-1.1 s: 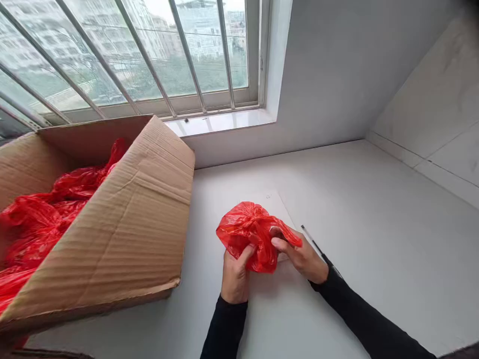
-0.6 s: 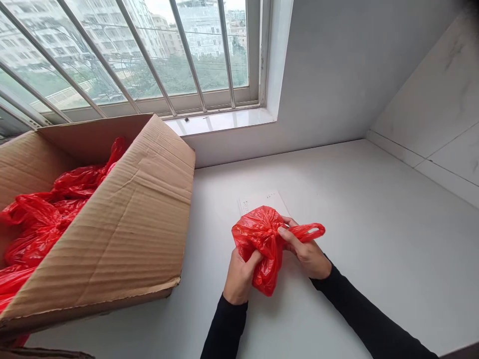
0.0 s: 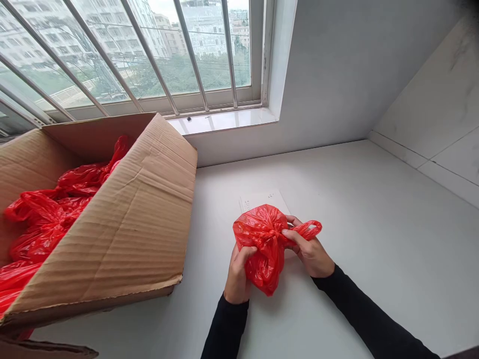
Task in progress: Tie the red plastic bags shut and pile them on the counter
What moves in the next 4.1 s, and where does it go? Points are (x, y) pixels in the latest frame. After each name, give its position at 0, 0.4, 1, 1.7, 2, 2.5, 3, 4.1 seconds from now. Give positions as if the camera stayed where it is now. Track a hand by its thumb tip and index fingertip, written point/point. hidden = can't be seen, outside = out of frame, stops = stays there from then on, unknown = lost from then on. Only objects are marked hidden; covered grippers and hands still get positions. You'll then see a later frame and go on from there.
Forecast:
red plastic bag: (263, 243) (261, 245) (263, 245) (263, 246) (263, 246) (265, 246) (260, 241) (268, 234)
left hand: (259, 245)/(260, 235) (259, 243)/(257, 234) (248, 238)/(254, 235) (251, 238)/(255, 235) (248, 236)/(254, 237) (252, 238)/(258, 239) (259, 242)/(255, 231) (262, 240)/(263, 231)
right hand: (284, 228)/(279, 219) (282, 232)/(278, 222) (284, 232)/(278, 223) (284, 235)/(277, 225) (284, 233)/(277, 222) (285, 229)/(278, 218) (276, 241)/(274, 213) (286, 225)/(284, 211)

